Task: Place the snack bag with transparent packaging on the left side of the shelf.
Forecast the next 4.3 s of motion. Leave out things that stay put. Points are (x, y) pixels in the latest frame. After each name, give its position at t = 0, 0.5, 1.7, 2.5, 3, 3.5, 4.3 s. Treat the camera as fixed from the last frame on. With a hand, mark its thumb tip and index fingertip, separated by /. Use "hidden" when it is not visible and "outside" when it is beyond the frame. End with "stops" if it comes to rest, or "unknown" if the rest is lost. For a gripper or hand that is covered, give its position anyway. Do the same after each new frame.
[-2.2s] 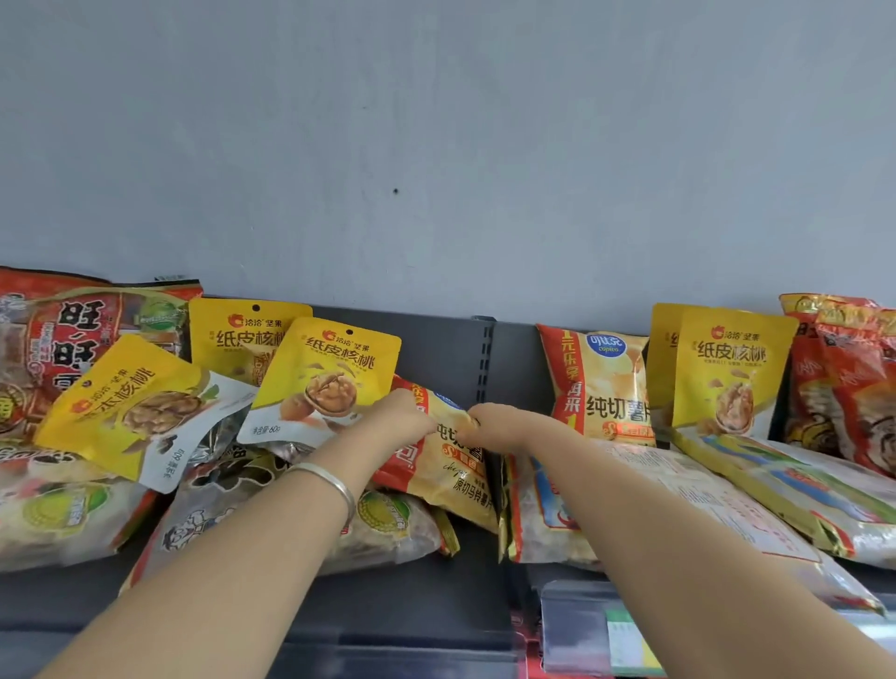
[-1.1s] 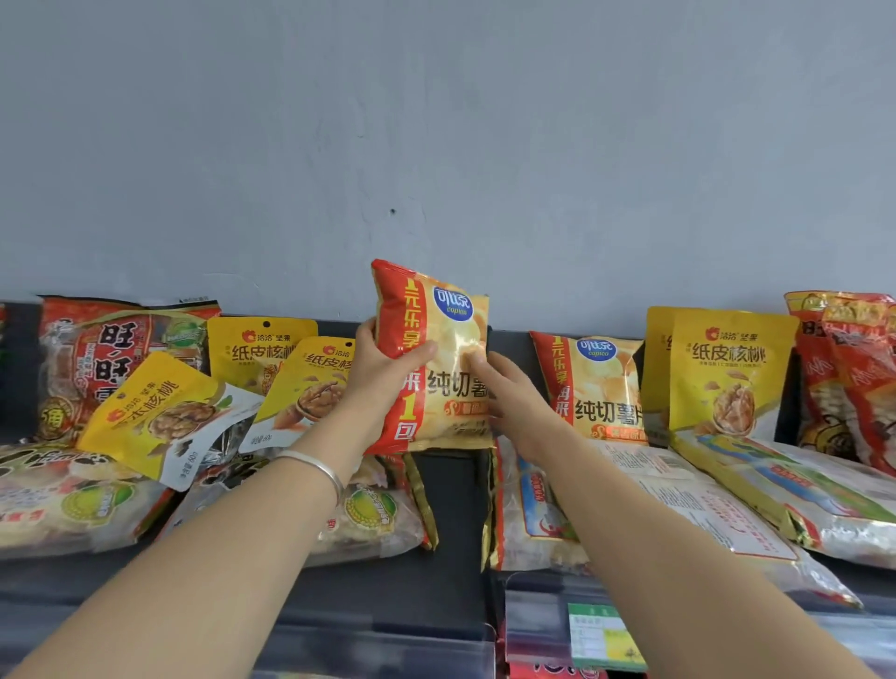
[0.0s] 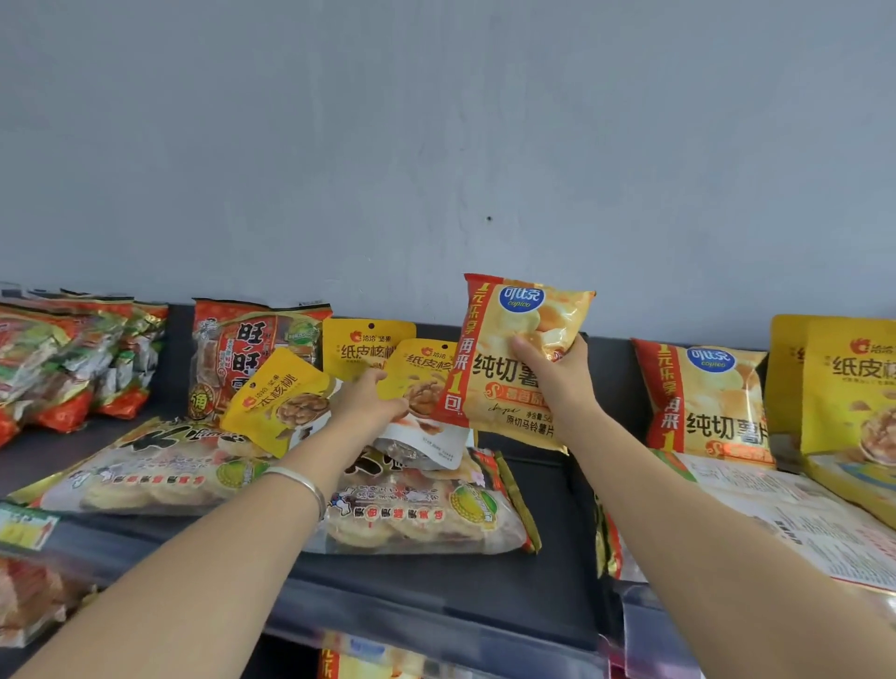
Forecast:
orange and red potato chip bag: (515, 360) (541, 364) (731, 369) (748, 398) stops
yellow paper-shell walnut pouch: (420, 400) (432, 404) (598, 296) (812, 239) outside outside outside
left hand: (411, 403)/(386, 374) (419, 388)/(402, 384) (565, 304)/(554, 301) (781, 277)/(800, 257) outside outside outside
right hand: (507, 338)/(546, 332) (537, 341)/(576, 344) (732, 337)/(782, 340) (779, 284)/(735, 281) outside outside outside

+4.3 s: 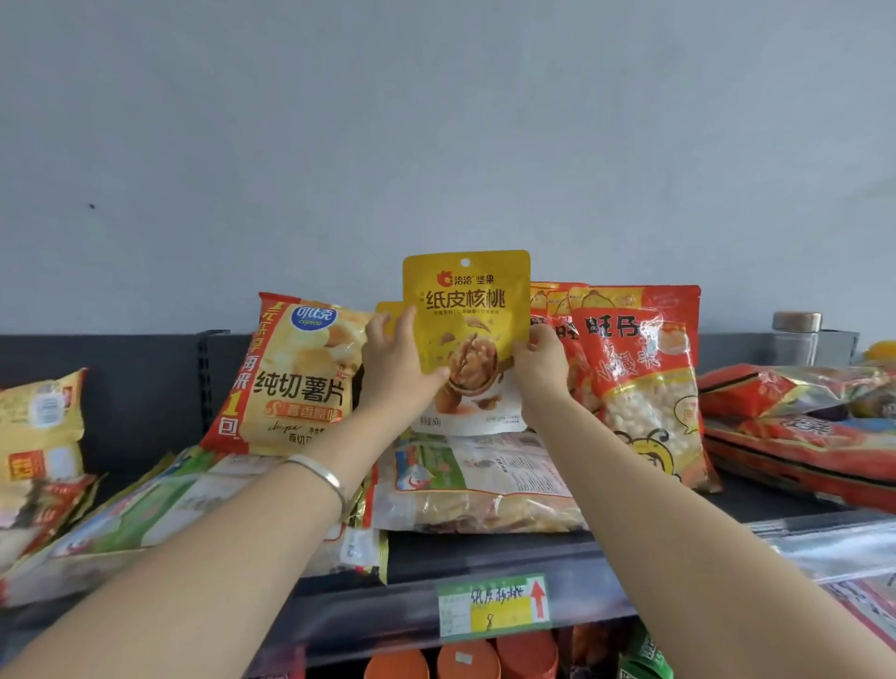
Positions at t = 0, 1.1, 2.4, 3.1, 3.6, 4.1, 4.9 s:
yellow paper-shell walnut pouch: (468, 342) (542, 342) (676, 267) (474, 379) (448, 385) stops
clear rice cracker bag: (473, 483) (515, 473) (467, 360) (318, 338) (310, 360) (330, 361) (294, 353)
left hand: (447, 364)/(413, 303) (490, 438)/(516, 433) (364, 314)/(365, 313) (189, 324)/(203, 335) (187, 329)/(196, 329) (260, 309)/(212, 315) (229, 367)/(153, 331)
right hand: (525, 345)/(512, 336) (610, 349)/(593, 331) (739, 302)/(724, 286) (536, 388)/(521, 372) (493, 391)/(483, 377) (493, 362)/(501, 356) (342, 358)/(367, 342)

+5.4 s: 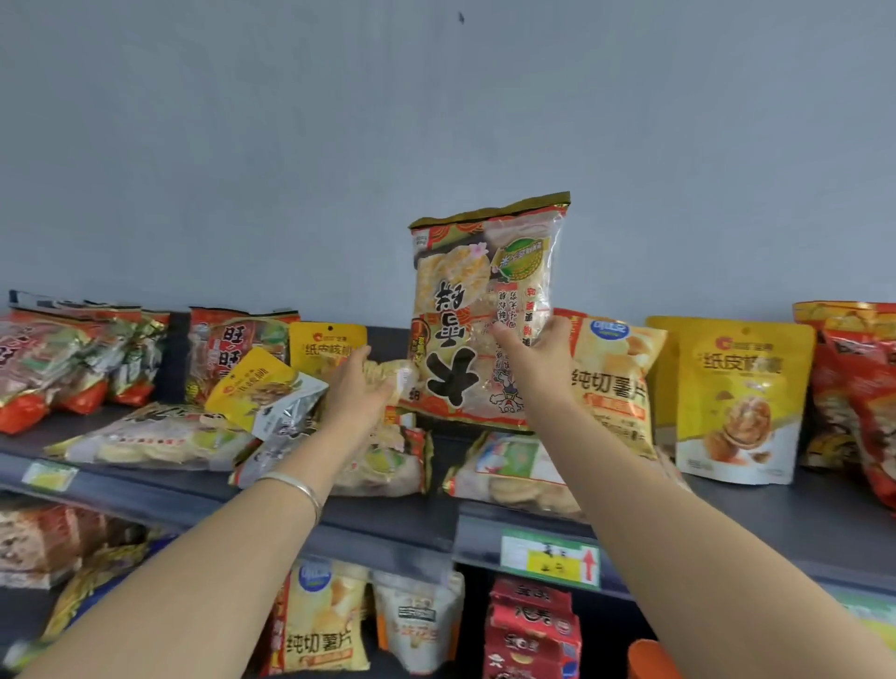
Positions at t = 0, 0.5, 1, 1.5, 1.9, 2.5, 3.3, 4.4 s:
clear rice cracker bag: (479, 315) (419, 321) (413, 322) (415, 330) (402, 342) (403, 335) (397, 298) (415, 365)
pale yellow chip bag with barcode: (381, 385) (366, 386) (369, 386) (362, 386) (334, 380) (320, 378) stops
left hand: (390, 374)/(367, 343) (365, 393)/(364, 373) (396, 378)/(396, 348) (404, 390)/(396, 356) (369, 374)/(381, 343) (393, 325)/(369, 274) (411, 312)/(398, 297) (411, 376)/(396, 364)
right hand: (495, 317)/(531, 319) (443, 333)/(470, 330) (447, 321)/(466, 318) (456, 332)/(485, 326) (453, 353)/(462, 347) (429, 321)/(437, 296) (434, 291)/(437, 256) (467, 386)/(494, 385)

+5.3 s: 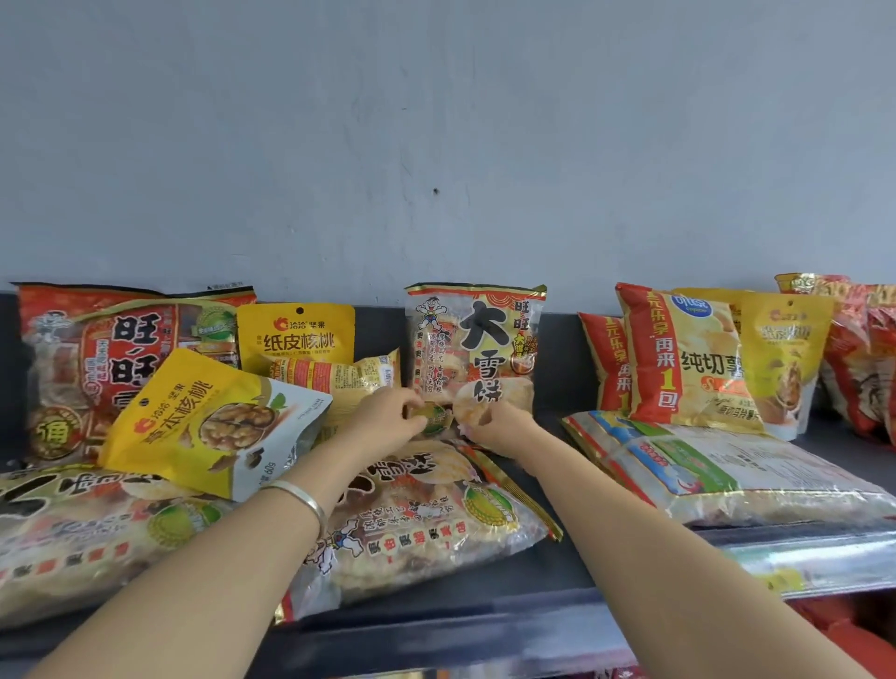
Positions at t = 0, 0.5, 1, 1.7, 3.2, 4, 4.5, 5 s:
clear rice cracker bag: (413, 518) (414, 515) (484, 431) (438, 351) (475, 395) (492, 396) stops
clear rice cracker bag: (728, 473) (728, 473) (728, 473) (728, 473) (728, 473) (708, 468) (742, 459) (713, 476)
left hand: (424, 414)/(424, 400) (369, 486)/(348, 466) (434, 420)/(406, 392) (426, 346)/(353, 319) (531, 423)/(541, 392) (709, 472)/(732, 446) (799, 429)/(747, 435) (733, 422)/(705, 410)
right hand: (469, 423)/(477, 434) (468, 481)/(506, 474) (546, 404)/(565, 394) (533, 383)/(581, 376) (566, 390)/(555, 372) (757, 462)/(741, 464) (798, 482)/(787, 433) (871, 476)/(830, 435)

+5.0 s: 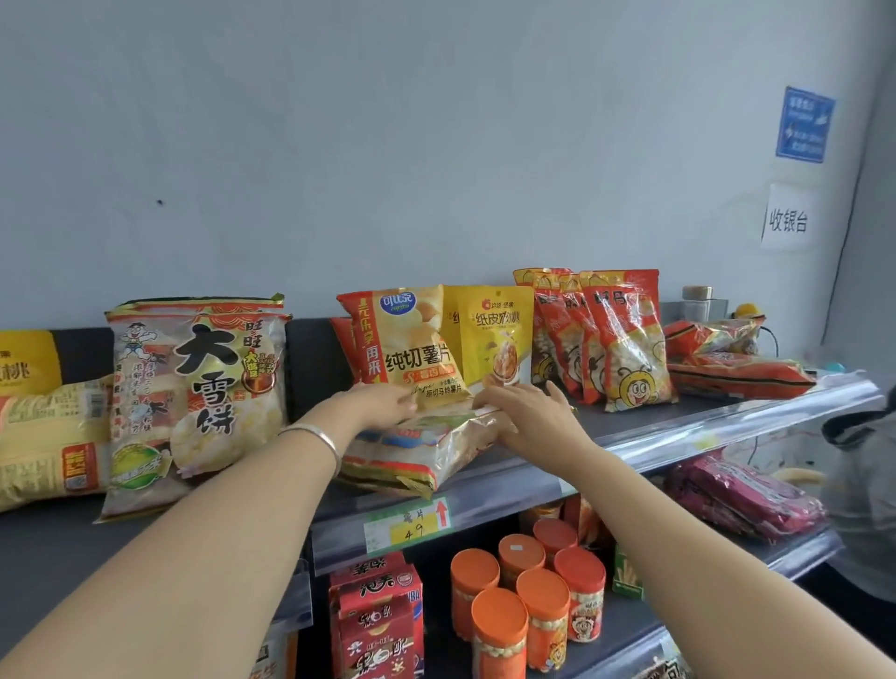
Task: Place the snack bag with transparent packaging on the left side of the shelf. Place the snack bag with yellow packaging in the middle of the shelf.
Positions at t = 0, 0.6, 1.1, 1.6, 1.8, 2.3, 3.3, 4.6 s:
clear rice cracker bag: (420, 448) (469, 384) (441, 331) (251, 343) (180, 348) (202, 429) (204, 420) (204, 420)
left hand: (417, 399)/(412, 392) (373, 323)/(399, 363) (385, 345)/(392, 354) (211, 361)/(134, 338) (124, 361)/(37, 329) (196, 472)/(124, 391) outside outside
right hand: (492, 427)/(472, 399) (531, 374)/(533, 334) (510, 329)/(528, 296) (274, 368)/(323, 328) (202, 366)/(259, 321) (219, 428)/(275, 367) outside (26, 358)/(67, 349)

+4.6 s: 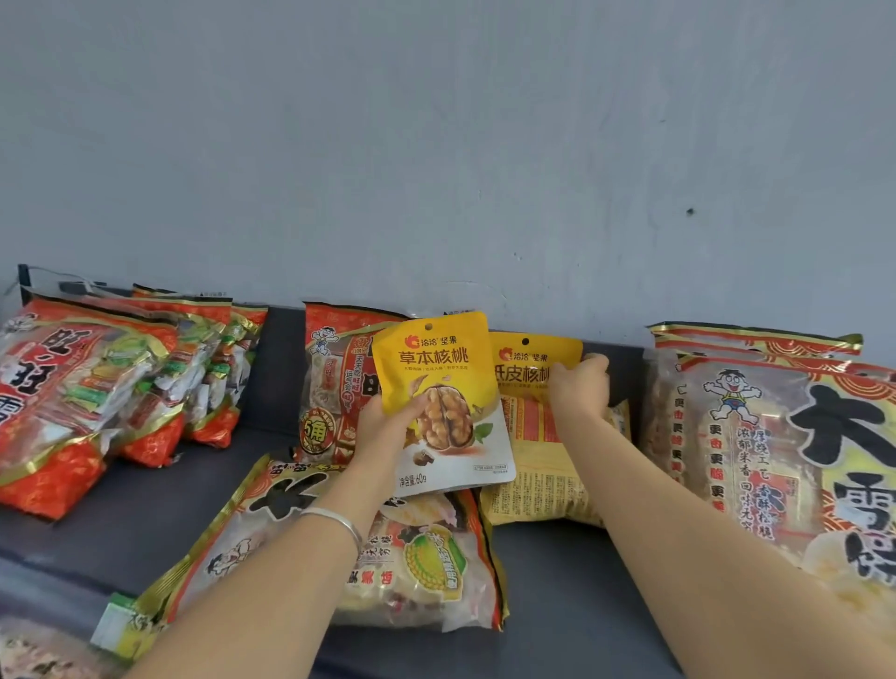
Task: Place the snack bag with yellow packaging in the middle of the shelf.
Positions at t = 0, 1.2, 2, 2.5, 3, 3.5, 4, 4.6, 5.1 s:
yellow herbal walnut pouch: (442, 403) (429, 365) outside outside outside outside outside outside outside
yellow paper-shell walnut pouch: (535, 372) (531, 329) outside outside outside outside hidden hidden outside
left hand: (426, 390)/(414, 383) (425, 370)/(405, 360) outside outside outside outside outside outside outside
right hand: (562, 367)/(583, 362) (566, 324)/(558, 325) outside unknown

